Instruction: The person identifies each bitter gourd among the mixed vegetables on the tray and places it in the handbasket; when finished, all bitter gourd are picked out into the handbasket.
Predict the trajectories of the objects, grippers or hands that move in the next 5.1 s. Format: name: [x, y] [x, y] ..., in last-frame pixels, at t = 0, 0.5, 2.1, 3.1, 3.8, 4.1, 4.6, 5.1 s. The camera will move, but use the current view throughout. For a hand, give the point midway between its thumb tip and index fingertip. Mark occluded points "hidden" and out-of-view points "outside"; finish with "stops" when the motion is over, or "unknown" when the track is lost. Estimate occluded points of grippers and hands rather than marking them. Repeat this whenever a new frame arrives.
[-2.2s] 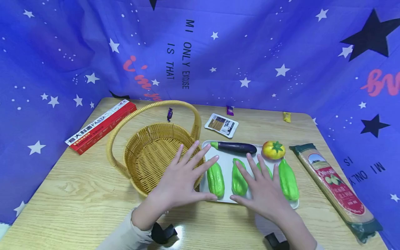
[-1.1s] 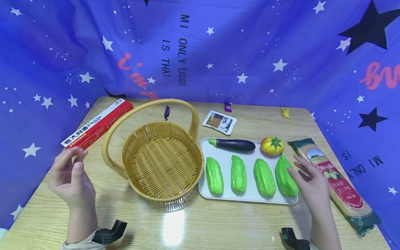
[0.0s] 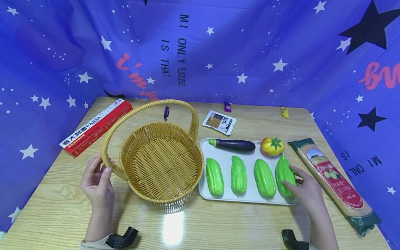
green bitter gourd: [285, 176] [285, 176] [240, 139] [198, 140] [167, 158] [163, 172] [169, 185] [175, 188]
right hand: [290, 172] [289, 172] [246, 138] [205, 141] [177, 155] [171, 167] [175, 180] [180, 182]

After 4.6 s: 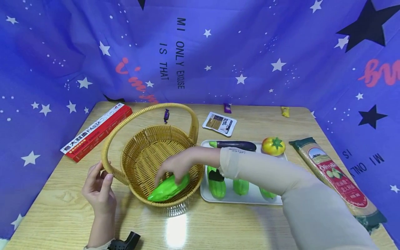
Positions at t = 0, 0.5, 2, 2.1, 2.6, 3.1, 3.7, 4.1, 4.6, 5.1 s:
green bitter gourd: [267, 192] [267, 192] [267, 192] [267, 192] [267, 192] [267, 192] [267, 192] [267, 192] [278, 182] [282, 181]
right hand: [176, 182] [181, 185] [218, 153] [225, 152] [263, 143] [293, 150] [286, 167] [275, 174] [273, 176] [275, 175]

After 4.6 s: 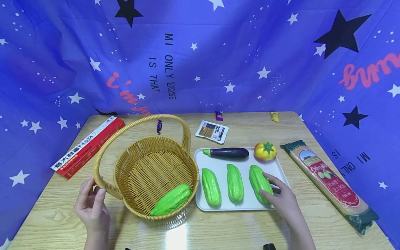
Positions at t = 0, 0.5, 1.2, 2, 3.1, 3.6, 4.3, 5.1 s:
green bitter gourd: [261, 184] [263, 183] [269, 173] [255, 162] [217, 159] [201, 160] [176, 153] [155, 166]
right hand: [266, 180] [268, 178] [274, 170] [261, 160] [225, 160] [211, 161] [188, 153] [167, 162]

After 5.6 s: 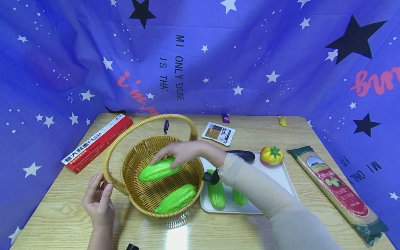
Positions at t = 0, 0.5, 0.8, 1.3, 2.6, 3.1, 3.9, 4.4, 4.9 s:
green bitter gourd: [160, 170] [161, 174] [164, 179] [170, 184] stops
right hand: [170, 165] [169, 169] [172, 174] [177, 177] [186, 144] [228, 130] [262, 153] [258, 168] [251, 173]

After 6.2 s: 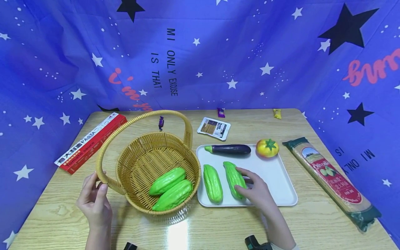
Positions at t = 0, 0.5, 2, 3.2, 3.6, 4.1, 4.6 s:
green bitter gourd: [236, 181] [236, 177] [229, 155] [199, 149] [186, 148] [175, 146] [165, 145]
right hand: [241, 175] [243, 172] [238, 153] [210, 149] [198, 147] [187, 145] [176, 143]

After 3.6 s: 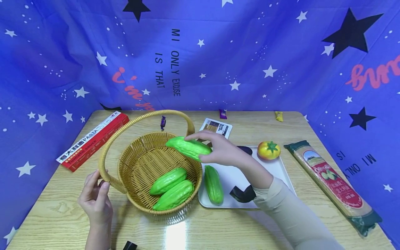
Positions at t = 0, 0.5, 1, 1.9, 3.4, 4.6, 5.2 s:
green bitter gourd: [189, 148] [178, 146] [167, 145] [155, 151] [162, 169] stops
right hand: [200, 148] [190, 145] [179, 143] [164, 150] [171, 165] [159, 153] [162, 148]

